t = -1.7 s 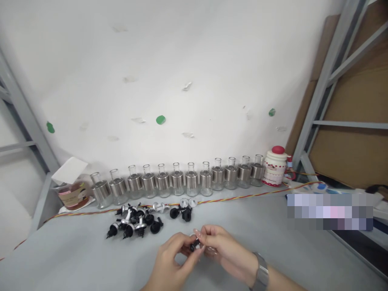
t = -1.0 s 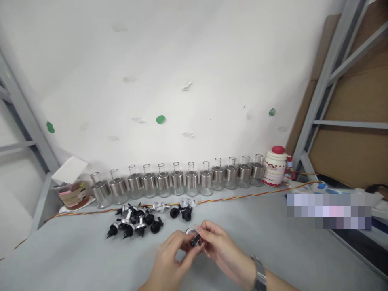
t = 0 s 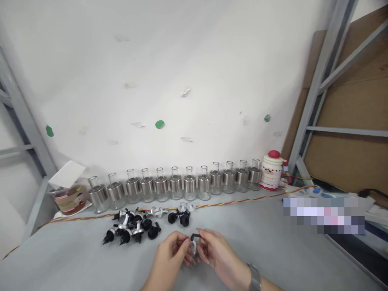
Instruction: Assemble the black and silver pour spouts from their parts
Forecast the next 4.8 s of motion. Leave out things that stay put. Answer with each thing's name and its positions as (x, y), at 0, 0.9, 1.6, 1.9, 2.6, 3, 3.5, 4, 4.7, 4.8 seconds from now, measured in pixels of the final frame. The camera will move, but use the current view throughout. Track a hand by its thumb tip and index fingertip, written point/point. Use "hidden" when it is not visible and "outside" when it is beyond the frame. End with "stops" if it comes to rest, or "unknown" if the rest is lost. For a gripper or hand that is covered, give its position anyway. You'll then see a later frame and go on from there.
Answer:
left hand: (192, 238)/(190, 245) (192, 235)/(193, 241) (199, 247)/(193, 242) (198, 245)/(194, 245) (198, 250)/(197, 247) (198, 248)/(196, 246) (199, 249)/(196, 249) (199, 249)/(196, 249) (197, 245)/(193, 252) (196, 243)/(192, 251)

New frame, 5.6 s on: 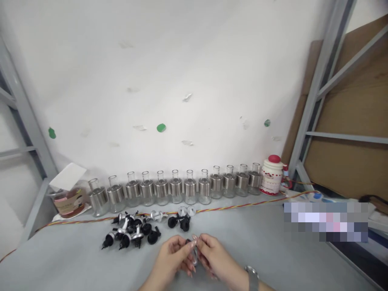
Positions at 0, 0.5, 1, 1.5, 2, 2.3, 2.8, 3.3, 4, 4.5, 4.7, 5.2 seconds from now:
black and silver pour spout: (193, 250) (192, 252) (194, 256) (194, 256) (194, 256) (193, 255) (194, 253) (190, 254) (190, 256) (160, 215) (153, 214) (126, 206)
left hand: (194, 241)/(188, 250) (186, 231)/(188, 246) (192, 239)/(188, 252) (192, 241)/(186, 252) (191, 243)/(186, 253) (190, 237)/(188, 249) (191, 237)/(188, 248) (189, 241)/(181, 255) (187, 241)/(179, 260) (155, 209)/(157, 222) (148, 211)/(151, 222) (123, 203)/(126, 211)
right hand: (193, 233)/(199, 250) (194, 239)/(201, 251) (194, 241)/(202, 256) (194, 237)/(201, 254) (192, 238)/(199, 254) (192, 237)/(199, 254) (193, 235)/(200, 248) (197, 228)/(199, 245) (198, 225)/(198, 250) (197, 229)/(198, 252) (197, 228)/(198, 253) (195, 231)/(198, 256)

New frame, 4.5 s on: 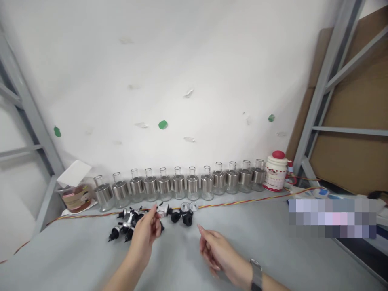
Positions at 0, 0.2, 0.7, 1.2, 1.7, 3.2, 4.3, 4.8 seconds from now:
black and silver pour spout: (162, 210) (156, 209) (130, 201) (123, 211) hidden (110, 235) stops
black spout stopper base: (188, 219) (188, 219) (188, 219) (188, 219) (188, 219) (204, 214) (203, 205) (206, 225)
silver spout top: (194, 208) (194, 208) (194, 208) (194, 208) (194, 208) (194, 208) (194, 208) (194, 230)
left hand: (158, 205)/(160, 217) (151, 206)/(154, 217) (127, 199)/(130, 206) (121, 203)/(124, 202) (124, 204)/(126, 211) (186, 235)/(181, 249) (187, 235)/(186, 228) (188, 222)/(187, 217)
right hand: (199, 224)/(200, 246) (199, 223)/(201, 248) (197, 226)/(200, 250) (196, 229)/(200, 252) (196, 230)/(199, 252) (201, 210)/(204, 211) (195, 207)/(195, 203) (193, 217)/(193, 222)

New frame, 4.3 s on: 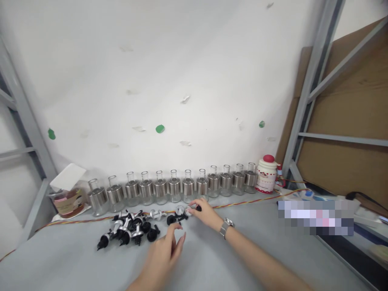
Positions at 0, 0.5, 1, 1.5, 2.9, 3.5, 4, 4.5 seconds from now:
black spout stopper base: (198, 209) (201, 228) (201, 224) (189, 235) (182, 233) (185, 238) stops
silver spout top: (189, 211) (189, 233) (182, 231) (182, 235) (182, 230) hidden hidden hidden
left hand: (182, 238)/(182, 231) (184, 225)/(183, 220) (182, 227)/(183, 225) (184, 232)/(188, 229) (185, 234)/(188, 229) (184, 231)/(188, 232) (188, 234)/(189, 234) (183, 232)/(186, 235)
right hand: (190, 210)/(190, 206) (188, 220)/(189, 226) (197, 221)/(193, 214) (191, 240)/(184, 218) (193, 236)/(184, 224) (188, 233)/(180, 225) (189, 231)/(179, 230) (186, 231)/(176, 232)

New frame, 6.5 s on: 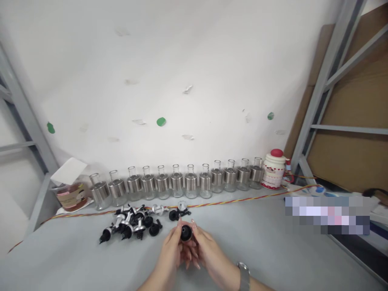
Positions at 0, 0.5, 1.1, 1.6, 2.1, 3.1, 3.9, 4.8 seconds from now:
black spout stopper base: (186, 233) (187, 233) (184, 230) (189, 235) (188, 231) (194, 251) (190, 246) (195, 251)
silver spout top: hidden (187, 239) (186, 234) (187, 230) (188, 225) (193, 240) hidden hidden
left hand: (181, 219)/(191, 230) (186, 221)/(187, 232) (185, 219)/(186, 230) (188, 227)/(188, 238) (183, 227)/(187, 222) (191, 250)/(188, 259) (188, 235)/(189, 254) (192, 241)/(190, 257)
right hand: (193, 221)/(179, 225) (190, 226)/(184, 235) (185, 237)/(178, 227) (184, 246)/(178, 226) (186, 241)/(186, 213) (194, 253)/(195, 262) (195, 231)/(197, 249) (194, 232)/(200, 251)

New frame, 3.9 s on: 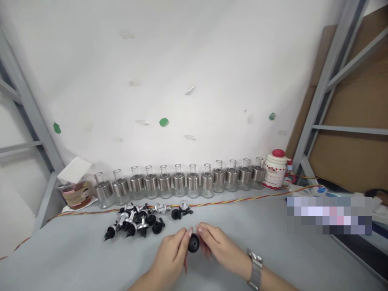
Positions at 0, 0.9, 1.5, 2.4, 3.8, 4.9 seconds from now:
black spout stopper base: (193, 243) (198, 248) (195, 238) (176, 227) (179, 231) (198, 245)
silver spout top: hidden hidden hidden (177, 217) (185, 225) (196, 233)
left hand: (191, 233)/(192, 251) (195, 239)/(193, 255) (187, 225)/(195, 247) (179, 215)/(178, 215) (192, 227)/(189, 222) (198, 235)/(201, 232)
right hand: (198, 229)/(200, 246) (197, 230)/(202, 249) (197, 225)/(200, 243) (201, 220)/(193, 210) (198, 211)/(199, 216) (201, 219)/(196, 219)

